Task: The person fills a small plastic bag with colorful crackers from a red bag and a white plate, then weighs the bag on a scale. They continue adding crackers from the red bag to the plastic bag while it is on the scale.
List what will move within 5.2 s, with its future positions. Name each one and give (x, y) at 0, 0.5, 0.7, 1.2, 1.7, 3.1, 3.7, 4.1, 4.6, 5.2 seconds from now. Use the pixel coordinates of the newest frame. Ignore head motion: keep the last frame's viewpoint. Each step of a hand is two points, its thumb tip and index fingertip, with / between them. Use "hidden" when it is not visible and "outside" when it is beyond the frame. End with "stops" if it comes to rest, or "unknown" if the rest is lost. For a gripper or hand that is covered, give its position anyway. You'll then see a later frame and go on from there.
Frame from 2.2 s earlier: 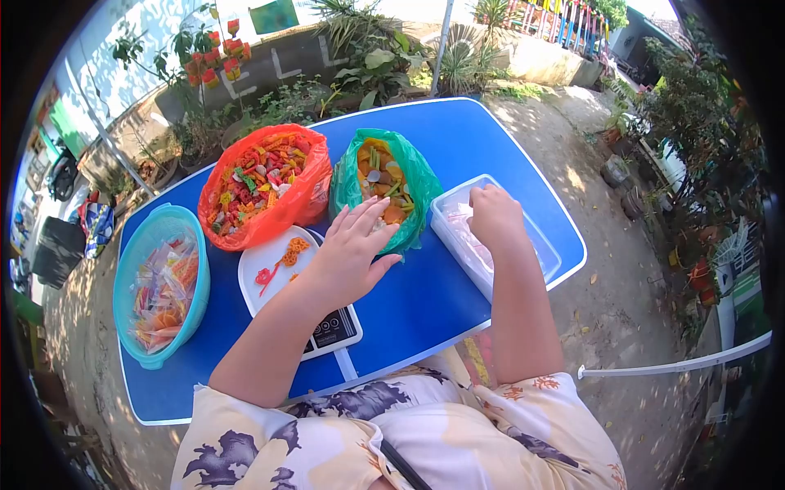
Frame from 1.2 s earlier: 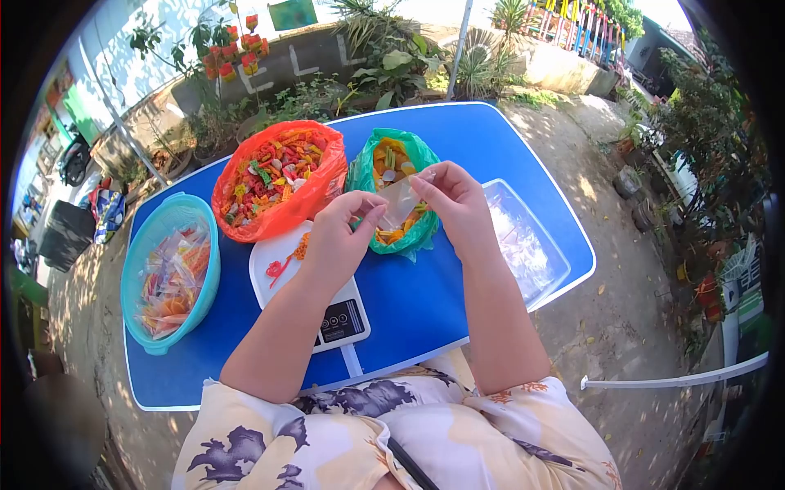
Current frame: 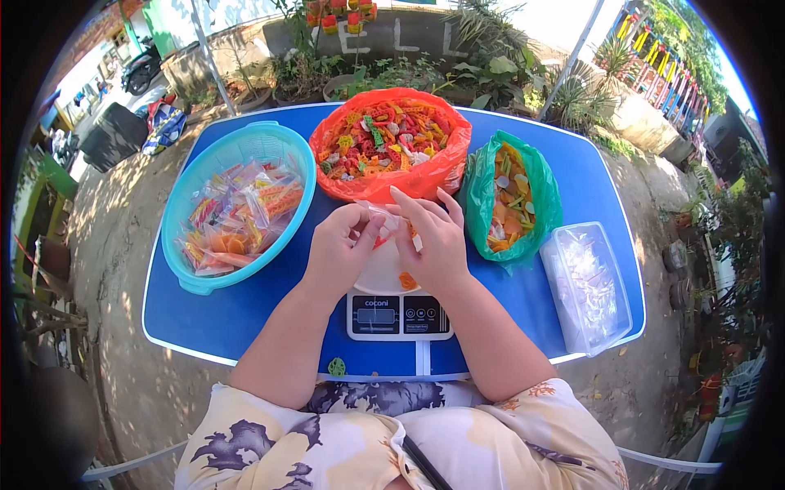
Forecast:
small clear zip bag: (385, 223) (380, 220) (380, 220) (388, 221) (385, 218) (353, 210) (352, 211) (355, 208) (381, 220) (381, 220)
red cracker: (378, 243) hidden hidden hidden hidden (374, 237) (392, 216) (406, 200) (399, 215) (385, 222)
left hand: (380, 220)/(374, 223) (379, 220)/(380, 216) (381, 223)/(384, 220) (373, 228)/(369, 229) (372, 232)/(368, 235) (378, 221)/(353, 178) (376, 220)/(349, 177) (379, 221)/(352, 175) (394, 244)/(381, 186) (398, 240)/(378, 181)
right hand: (398, 224)/(394, 194) (395, 233)/(387, 200) (400, 230)/(390, 197) (408, 224)/(402, 190) (402, 230)/(395, 186) (391, 250)/(390, 239) (406, 213)/(409, 204) (422, 201)/(421, 192) (416, 212)/(411, 201) (395, 227)/(391, 215)

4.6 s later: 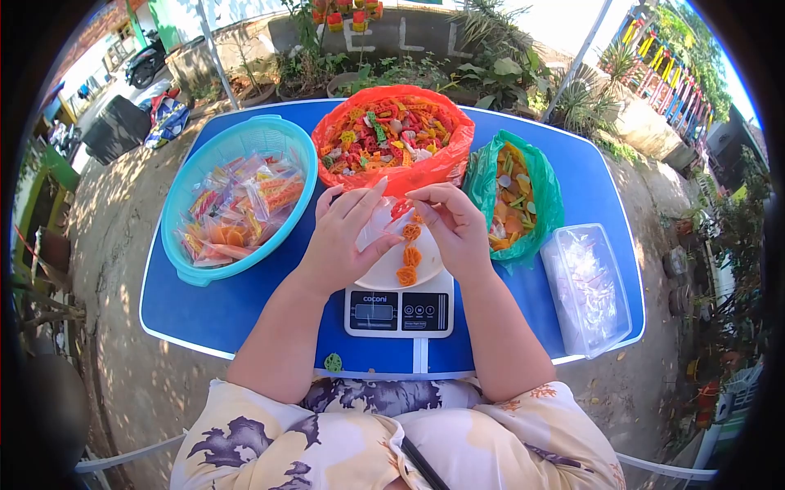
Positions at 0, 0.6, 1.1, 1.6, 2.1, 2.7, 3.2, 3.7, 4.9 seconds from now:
small clear zip bag: (381, 214) (381, 214) (371, 225) (397, 187) (377, 179) (375, 181) (385, 192) (383, 190) (366, 177)
red cracker: (400, 209) (386, 216) (385, 208) (383, 201) (366, 198) (366, 199) (374, 207) (369, 207) hidden
orange lattice cracker: (417, 218) (417, 218) (417, 218) (417, 218) (421, 216) (428, 183) (416, 192) (392, 206) (370, 189)
left hand: (394, 239)/(383, 180) (399, 235)/(379, 175) (376, 212)/(368, 171) (362, 198)/(366, 195) (358, 193)/(360, 181) (358, 193)/(361, 188) (379, 209)/(382, 198) (378, 210)/(381, 190) (363, 200)/(363, 183)
right hand: (417, 207)/(412, 196) (396, 221)/(392, 210) (383, 236)/(381, 219) (431, 193)/(423, 185) (423, 216)/(427, 202) (439, 188)/(440, 180) (427, 196)/(425, 191) (408, 211)/(405, 198) (410, 241)/(421, 226)

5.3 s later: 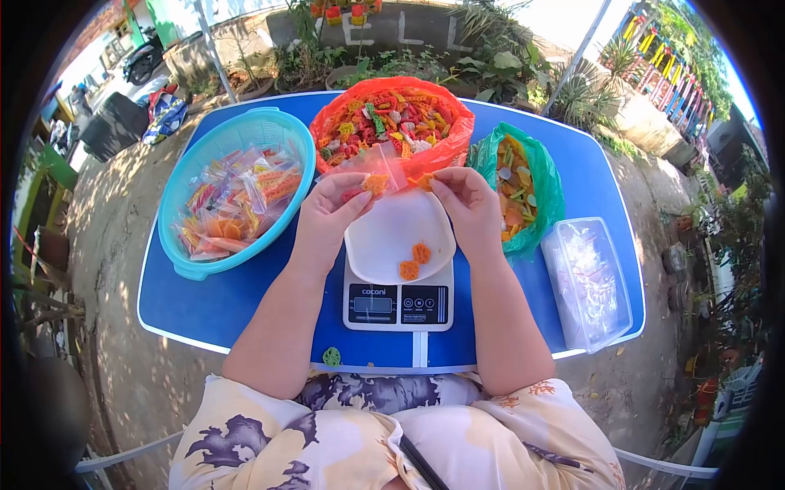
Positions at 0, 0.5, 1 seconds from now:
small clear zip bag: (372, 171) (387, 191) (388, 194)
orange lattice cracker: (375, 184) (394, 202) (395, 206)
orange lattice cracker: (423, 183) (418, 184) (400, 186)
left hand: (367, 194)/(365, 176) (386, 213)/(385, 192) (387, 217)/(388, 193)
right hand: (431, 186)/(433, 179) (428, 190)/(426, 177) (421, 196)/(418, 183)

